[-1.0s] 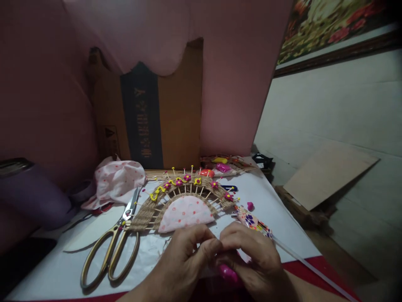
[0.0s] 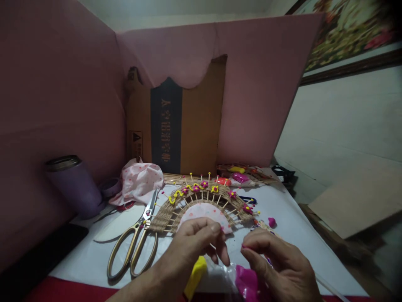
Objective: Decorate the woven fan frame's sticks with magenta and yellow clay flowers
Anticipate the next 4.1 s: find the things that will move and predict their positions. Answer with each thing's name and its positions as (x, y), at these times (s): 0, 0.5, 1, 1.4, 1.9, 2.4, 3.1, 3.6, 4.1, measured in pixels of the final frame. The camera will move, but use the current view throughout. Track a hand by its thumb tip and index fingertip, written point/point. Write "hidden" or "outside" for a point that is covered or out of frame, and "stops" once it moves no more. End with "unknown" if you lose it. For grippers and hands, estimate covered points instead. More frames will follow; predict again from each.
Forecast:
small magenta clay ball: (224, 237) (215, 228) (211, 222) (211, 220) (173, 188) hidden hidden hidden hidden
left hand: (223, 228)/(226, 246) (218, 226)/(212, 228) (214, 219)/(207, 227) (214, 221)/(210, 219) (179, 189)/(177, 187) (172, 192)/(176, 192) (172, 193)/(174, 194) (167, 191)/(172, 191) (164, 198)/(176, 196)
right hand: (246, 255)/(247, 261) (248, 255)/(246, 254) (244, 254)/(245, 255) (247, 251)/(254, 267) (244, 255)/(243, 256) (244, 255)/(244, 259) (247, 258)/(245, 261) (246, 258)/(243, 259) (248, 261)/(245, 263)

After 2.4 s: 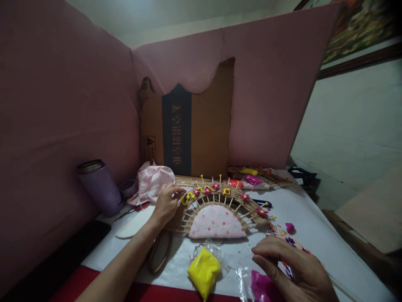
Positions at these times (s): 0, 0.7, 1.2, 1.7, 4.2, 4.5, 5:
left hand: (184, 193)/(188, 193) (184, 194)/(186, 195) (179, 192)/(184, 192) (177, 198)/(188, 197) (252, 262)/(247, 271) (240, 238)/(240, 251) (243, 243)/(241, 251)

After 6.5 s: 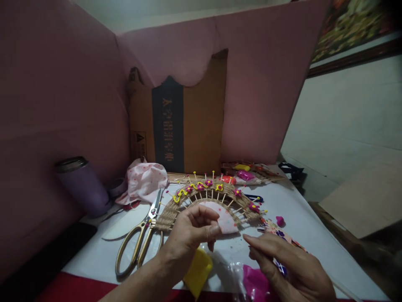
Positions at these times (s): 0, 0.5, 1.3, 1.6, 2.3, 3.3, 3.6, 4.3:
small magenta clay piece: (219, 221) (175, 189) hidden hidden hidden hidden hidden hidden
left hand: (223, 227)/(215, 225) (178, 189)/(173, 190) (174, 196)/(178, 195) (175, 195)/(179, 197) (175, 193)/(175, 193) (163, 189)/(163, 181) (169, 191)/(166, 182) (170, 200)/(175, 187)
right hand: (260, 254)/(246, 239) (260, 256)/(246, 242) (262, 257)/(247, 243) (261, 256)/(247, 243) (261, 255)/(247, 242) (235, 216)/(226, 215) (199, 200)/(192, 197) (183, 206)/(174, 206)

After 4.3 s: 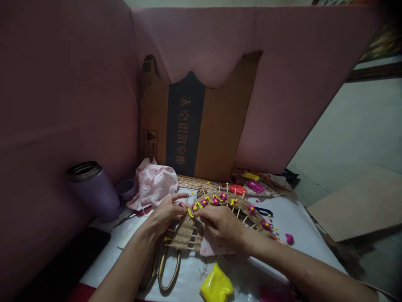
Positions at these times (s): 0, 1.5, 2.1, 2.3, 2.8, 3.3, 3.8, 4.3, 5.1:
left hand: (189, 213)/(190, 196) (190, 213)/(191, 198) (190, 213)/(190, 198) (190, 214)/(191, 199) (190, 214)/(191, 199) (190, 214)/(191, 199) (191, 213)/(191, 199) (184, 203)/(187, 190) (234, 236)/(232, 245)
right hand: (203, 221)/(193, 219) (206, 223)/(195, 215) (204, 223)/(196, 218) (204, 221)/(196, 217) (205, 222)/(196, 217) (205, 222)/(193, 214) (210, 209)/(209, 214) (239, 228)/(240, 232) (236, 239)/(234, 239)

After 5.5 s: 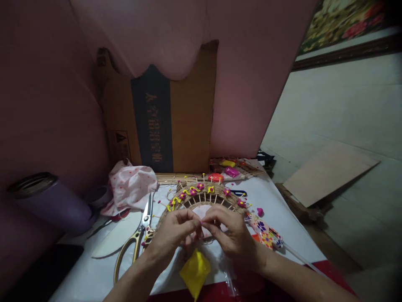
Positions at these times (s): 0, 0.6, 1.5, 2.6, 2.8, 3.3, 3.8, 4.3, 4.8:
small magenta clay petal: (202, 221) (204, 208) (201, 214) (175, 200) (176, 201) (173, 204) stops
left hand: (201, 220)/(201, 229) (201, 219)/(200, 219) (202, 220)/(197, 223) (169, 198)/(158, 191) (171, 202)/(160, 193) (168, 204)/(162, 195) stops
right hand: (208, 221)/(206, 226) (208, 211)/(208, 212) (205, 216)/(202, 220) (180, 202)/(177, 203) (180, 203)/(175, 204) (178, 203)/(173, 204) (181, 207)/(175, 207) (182, 208)/(176, 207) (185, 207)/(175, 205)

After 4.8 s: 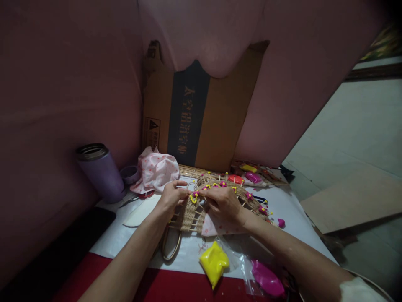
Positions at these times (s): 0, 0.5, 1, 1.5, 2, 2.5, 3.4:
left hand: (191, 192)/(187, 184) (190, 189)/(186, 184) (186, 184)/(185, 176) (189, 184)/(187, 182) (198, 186)/(200, 179) (250, 242)/(255, 246) (251, 235)/(246, 247)
right hand: (208, 198)/(198, 195) (213, 194)/(203, 191) (224, 205)/(226, 207) (213, 204)/(212, 202) (246, 209)/(245, 207) (281, 254)/(271, 255) (268, 246)/(258, 251)

